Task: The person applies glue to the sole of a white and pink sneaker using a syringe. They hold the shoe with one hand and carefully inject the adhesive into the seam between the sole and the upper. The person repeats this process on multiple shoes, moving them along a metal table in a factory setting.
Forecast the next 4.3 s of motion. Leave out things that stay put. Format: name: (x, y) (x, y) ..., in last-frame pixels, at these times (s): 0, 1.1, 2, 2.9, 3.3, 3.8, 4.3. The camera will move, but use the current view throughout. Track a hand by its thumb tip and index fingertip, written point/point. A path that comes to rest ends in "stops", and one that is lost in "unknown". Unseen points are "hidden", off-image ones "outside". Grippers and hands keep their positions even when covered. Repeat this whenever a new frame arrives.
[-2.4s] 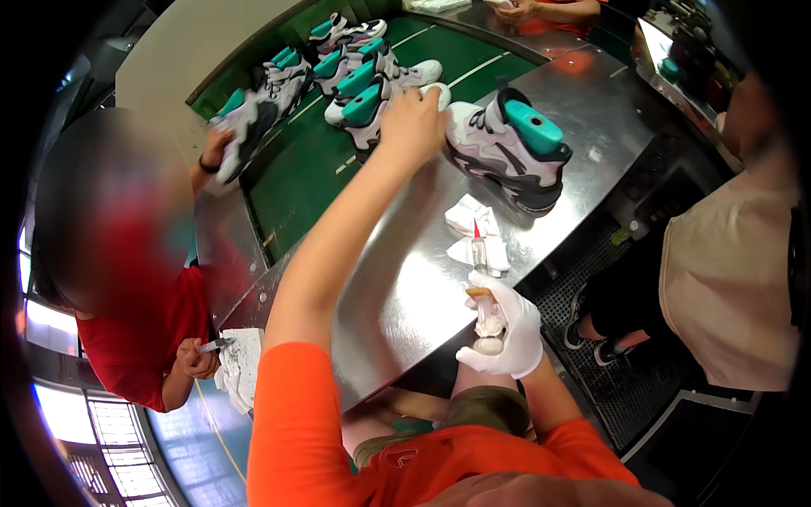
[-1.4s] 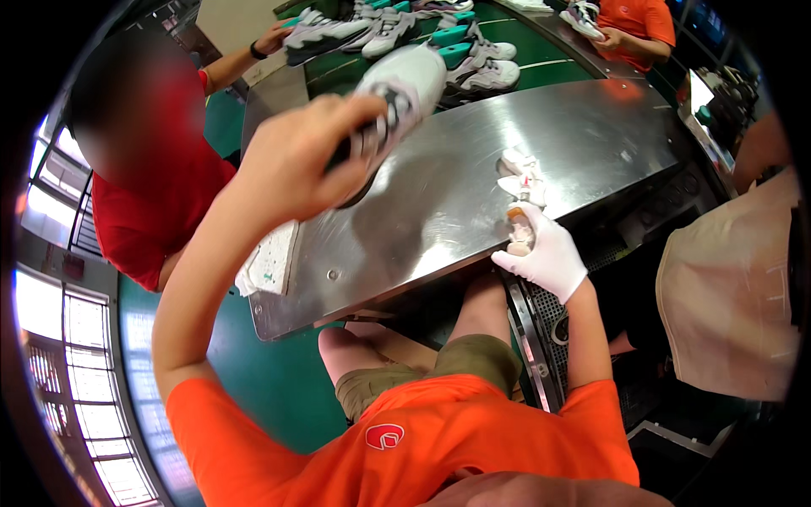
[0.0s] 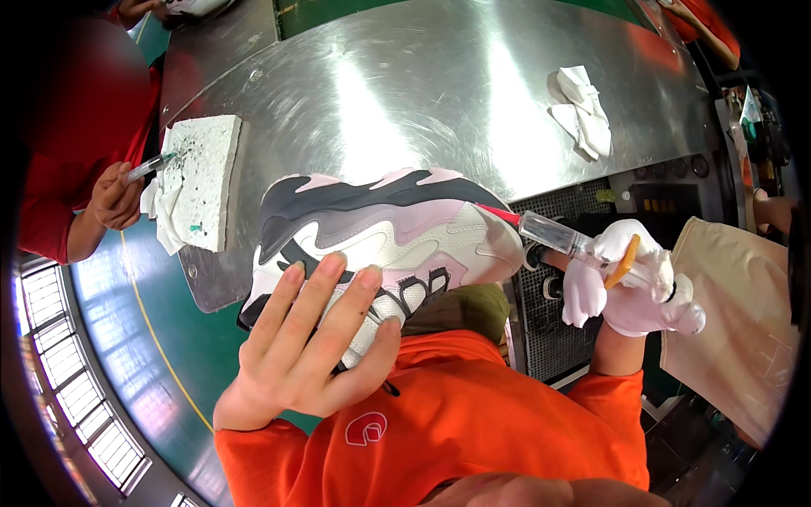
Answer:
white and pink sneaker: (380, 247) (376, 254) (358, 252) (359, 236) (368, 234) (381, 216) (373, 202)
glue syringe with red tip: (577, 245) (552, 259) (557, 280) (570, 302) (549, 316) (520, 314) (492, 296)
left hand: (368, 321)/(378, 321) (377, 329)/(380, 328) (370, 336)/(367, 326) (365, 320)/(369, 315) (379, 316)/(378, 311) (366, 299)/(366, 263) (362, 260)/(345, 177)
right hand: (696, 335)/(613, 272) (634, 287)/(594, 258) (629, 359)/(569, 283) (611, 388)/(565, 299) (541, 430)/(538, 331) (490, 426)/(512, 337) (465, 394)/(489, 317)

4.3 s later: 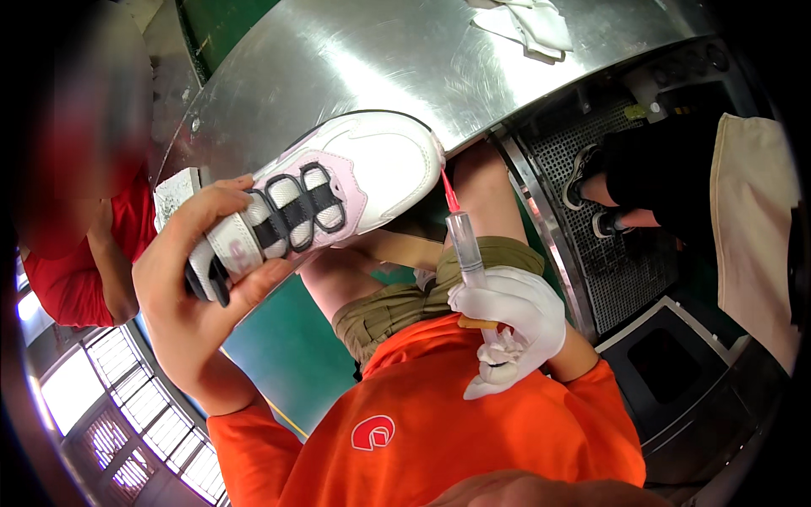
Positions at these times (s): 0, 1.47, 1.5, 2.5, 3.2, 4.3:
white and pink sneaker: (323, 196) (273, 228) (276, 228) (193, 316) (178, 273) (169, 246)
glue syringe with red tip: (471, 266) (498, 98) (500, 97) (510, 36) (87, 181) (132, 132)
left hand: (286, 268)/(236, 201) (300, 298)/(232, 314) (302, 297)/(235, 312) (172, 294)/(96, 248) (108, 231)/(111, 138) (101, 217)/(109, 140)
right hand: (463, 383)/(458, 296) (437, 265)/(492, 98) (434, 257)/(491, 94) (471, 114)/(497, 25) unknown

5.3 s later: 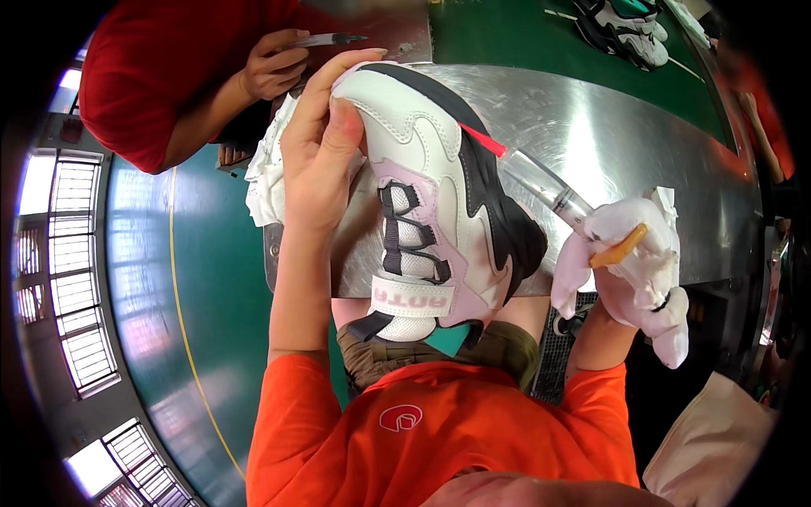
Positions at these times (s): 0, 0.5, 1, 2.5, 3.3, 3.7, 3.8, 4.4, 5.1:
white and pink sneaker: (437, 209) (424, 210) (444, 251) (462, 85) (462, 143) (490, 214) (490, 214) (587, 24) (562, 30)
glue syringe with red tip: (573, 209) (629, 11) outside (586, 194) (593, 196) (593, 197) (590, 193) (591, 207) (594, 201)
left hand: (348, 94)/(367, 52) (415, 158)/(409, 50) (473, 226)/(487, 99) (396, 22)/(401, 27) (391, 184)/(399, 184) (448, 160)/(517, 158) (453, 159)/(509, 166) (561, 25)/(586, 5) (508, 151)/(528, 127)
right hand: (677, 333)/(598, 189) (563, 145)/(615, 13) (420, 124)/outside (525, 206)/(584, 190) (535, 197)/(589, 188) (536, 203)/(589, 191) (533, 204)/(588, 190) (520, 214)/(584, 205) (551, 210)/(586, 196)

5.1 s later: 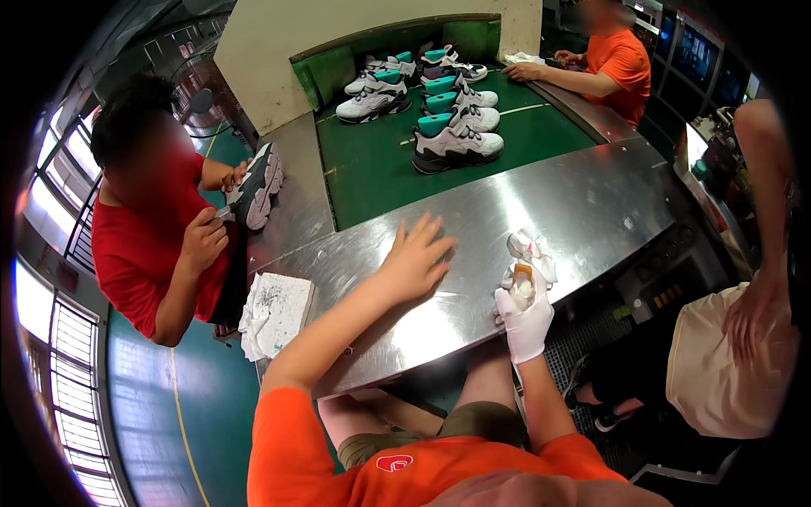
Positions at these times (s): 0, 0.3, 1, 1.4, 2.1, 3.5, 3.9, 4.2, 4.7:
glue syringe with red tip: (523, 267) (511, 273) (538, 277) (556, 288) (495, 269) (481, 272) (489, 265) stops
crumpled white cloth: (531, 253) (531, 253) (523, 275) (528, 272) (496, 253) stops
left hand: (442, 267)/(450, 240) (440, 307)/(444, 281) (502, 270)/(513, 257) (504, 268)/(515, 248) (436, 295)/(439, 278) (442, 309)/(451, 294) stops
right hand: (492, 295)/(516, 268) (497, 301)/(512, 272) (592, 278)/(547, 268) (577, 305)/(558, 279) (459, 296)/(492, 261) (454, 306)/(479, 270) (462, 291)/(484, 266) (469, 292)/(492, 261) (473, 290)/(494, 257)

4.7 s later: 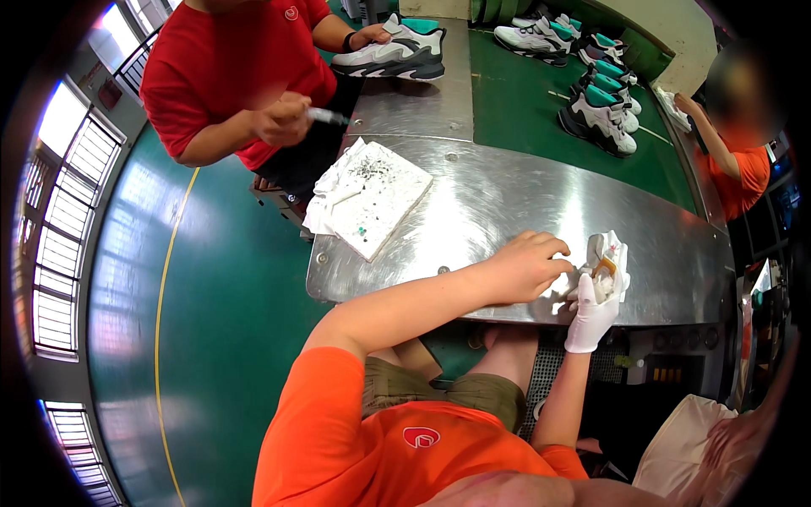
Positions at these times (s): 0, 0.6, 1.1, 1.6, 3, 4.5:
left hand: (552, 277)/(567, 272) (553, 276)/(566, 270) (554, 277)/(566, 271) (551, 279)/(566, 272) (551, 277)/(565, 270) (554, 250)/(568, 240)
right hand: (583, 275)/(609, 257) (580, 274)/(607, 258) (578, 275)/(605, 258) (573, 274)/(599, 260) (573, 274)/(599, 261) (561, 270)/(592, 261)

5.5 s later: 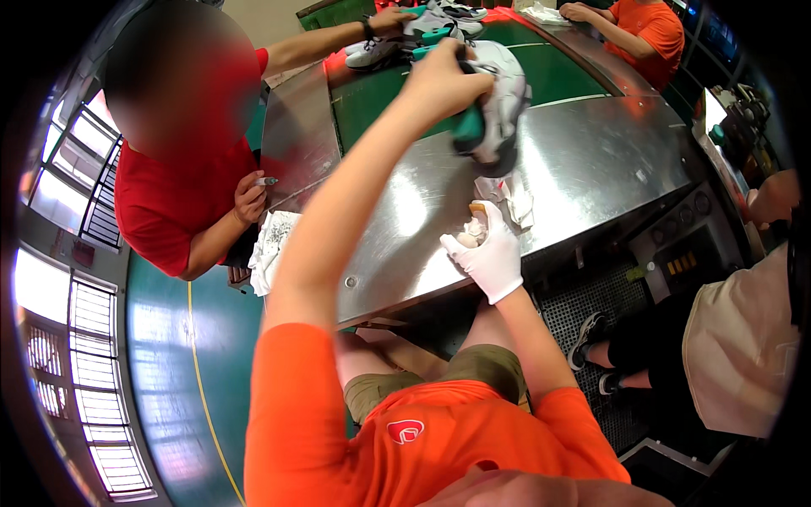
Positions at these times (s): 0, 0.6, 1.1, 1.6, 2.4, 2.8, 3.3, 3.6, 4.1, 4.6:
white and pink sneaker: (492, 108) (357, 271) (363, 288) (361, 296) (366, 297) (365, 295) (363, 297) (364, 298) (364, 296) (366, 289)
glue syringe with red tip: (483, 208) (514, 222) (490, 247) (471, 255) (500, 273) (503, 284) (499, 293) (495, 294) (477, 289) (462, 311)
left hand: (495, 90)/(474, 67) (341, 330)/(357, 307) (341, 328)/(345, 317) (342, 334)/(348, 319) (344, 336)/(348, 324) (343, 336)/(345, 324) (343, 343)/(345, 330) (345, 348)/(347, 334) (349, 345)/(350, 331) (346, 335)/(349, 320)
right hand: (448, 239)/(478, 210) (513, 267)/(515, 232) (592, 233)/(516, 240) (563, 213)/(495, 237) (550, 223)/(525, 245) (602, 285)/(565, 281) (588, 310)/(569, 310) (577, 312)/(539, 301) (529, 347)/(483, 297) (464, 418)/(458, 323)

